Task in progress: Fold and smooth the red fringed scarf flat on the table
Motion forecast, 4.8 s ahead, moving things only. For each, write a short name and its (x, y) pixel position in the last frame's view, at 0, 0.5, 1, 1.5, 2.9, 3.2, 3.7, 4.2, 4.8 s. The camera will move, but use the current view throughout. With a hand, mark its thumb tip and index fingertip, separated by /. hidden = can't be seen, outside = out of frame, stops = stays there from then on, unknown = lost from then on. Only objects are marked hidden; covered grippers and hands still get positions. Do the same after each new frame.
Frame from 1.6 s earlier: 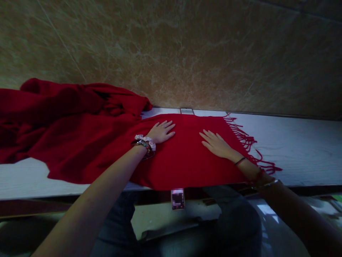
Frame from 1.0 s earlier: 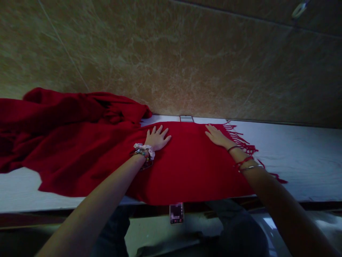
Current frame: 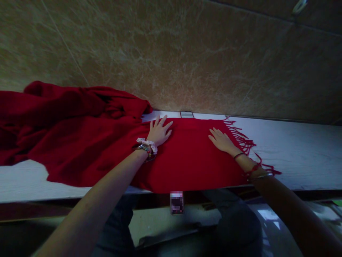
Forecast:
left hand: (171, 130)/(173, 122) (176, 149)/(175, 139) (159, 159)/(162, 146) (157, 148)/(158, 139) (172, 128)/(168, 121) (170, 126)/(169, 121) (174, 129)/(170, 122) (172, 128)/(170, 121) (161, 122)/(162, 119)
right hand: (209, 137)/(210, 130) (182, 154)/(181, 141) (187, 152)/(188, 140) (197, 148)/(198, 137) (216, 126)/(216, 122) (217, 125)/(219, 120) (201, 128)/(202, 123) (221, 126)/(222, 123) (211, 123)/(207, 118)

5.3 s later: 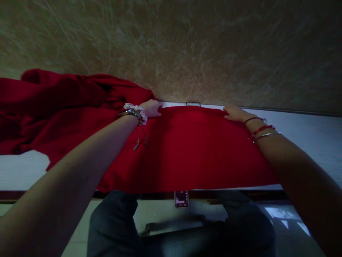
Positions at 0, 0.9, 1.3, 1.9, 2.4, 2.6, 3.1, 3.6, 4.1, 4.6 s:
red fringed scarf: (170, 147) (168, 157) (169, 158) (169, 139) (171, 142) (171, 142) (170, 142) (170, 142) (172, 142) (172, 145)
left hand: (160, 114)/(161, 110) (128, 156)/(135, 153) (169, 144)/(168, 133) (173, 127)/(173, 119) (172, 133)/(172, 121) (176, 138)/(178, 126) (178, 139)/(179, 127) (184, 153)/(183, 143) (154, 148)/(173, 143) unknown
right hand: (225, 116)/(223, 114) (268, 154)/(257, 152) (240, 140)/(238, 132) (224, 129)/(222, 122) (223, 132)/(222, 122) (222, 135)/(219, 125) (249, 136)/(244, 129) (252, 152)/(242, 149) (256, 149)/(244, 146) (262, 149)/(252, 146)

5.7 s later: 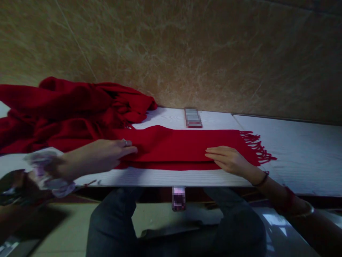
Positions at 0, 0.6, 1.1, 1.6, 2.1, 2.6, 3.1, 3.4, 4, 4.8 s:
left hand: (118, 152)/(135, 151) (114, 142)/(131, 139) (147, 151)/(163, 148) (146, 160)/(166, 152) (160, 161)/(166, 151) (162, 157)/(168, 153) (173, 164)/(180, 149) (166, 158)/(173, 147) (165, 150)/(169, 142) (165, 150)/(170, 142)
right hand: (214, 158)/(205, 156) (213, 165)/(199, 164) (224, 159)/(212, 152) (239, 160)/(223, 146) (244, 160)/(228, 148) (241, 160)/(228, 152) (242, 166)/(229, 161) (246, 165)/(230, 160) (251, 164)/(234, 152) (250, 164)/(233, 153)

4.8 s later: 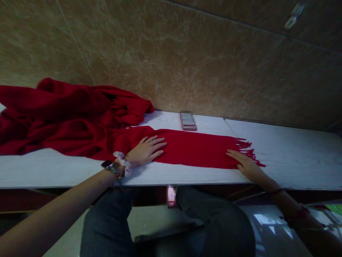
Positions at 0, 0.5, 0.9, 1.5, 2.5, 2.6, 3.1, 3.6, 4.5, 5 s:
left hand: (163, 152)/(166, 145) (156, 156)/(162, 146) (170, 160)/(176, 154) (169, 159)/(175, 154) (169, 157)/(174, 152) (169, 158)/(174, 152) (168, 158)/(174, 152) (169, 160)/(174, 152) (166, 158)/(181, 158) (174, 158)/(181, 156)
right hand: (239, 164)/(225, 154) (251, 163)/(235, 155) (250, 165)/(236, 158) (244, 161)/(231, 154) (242, 160)/(231, 153) (242, 160)/(231, 153) (242, 159)/(231, 153) (242, 159)/(232, 152) (238, 162)/(223, 157) (238, 161)/(227, 159)

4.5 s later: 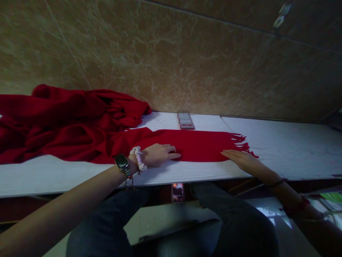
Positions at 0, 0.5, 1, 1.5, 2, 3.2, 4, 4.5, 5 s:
left hand: (166, 158)/(180, 157) (173, 158)/(180, 155) (170, 160)/(175, 159) (167, 161)/(173, 162) (182, 154)/(187, 148) (180, 154)/(191, 151) (186, 150)/(189, 150) (188, 156)/(189, 154) (192, 157)/(189, 156)
right hand: (235, 158)/(221, 154) (235, 157)/(225, 155) (237, 163)/(227, 160) (235, 162)/(228, 163) (219, 157)/(211, 152) (206, 157)/(201, 153) (209, 151)/(205, 151) (207, 154)/(208, 155) (208, 154)/(206, 157)

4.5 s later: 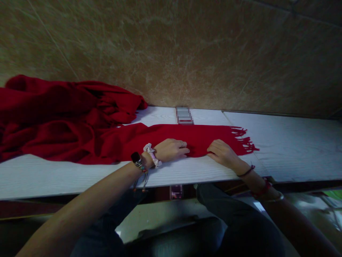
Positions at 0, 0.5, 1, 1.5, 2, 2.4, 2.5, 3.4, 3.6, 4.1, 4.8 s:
left hand: (186, 155)/(187, 153) (190, 156)/(187, 155) (187, 160)/(192, 158) (185, 161)/(195, 155) (185, 160)/(195, 156) (185, 161)/(196, 155) (185, 161)/(195, 155) (184, 162)/(195, 155) (185, 162)/(196, 155) (209, 144)/(210, 135) unknown
right hand: (207, 153)/(207, 154) (208, 154)/(205, 156) (211, 154)/(204, 156) (211, 154)/(208, 155) (203, 151)/(196, 147) (212, 143)/(206, 134) (203, 145)/(196, 136) (204, 138)/(200, 131) (221, 132)/(218, 127) (224, 138)/(222, 134) (228, 128)/(225, 125)

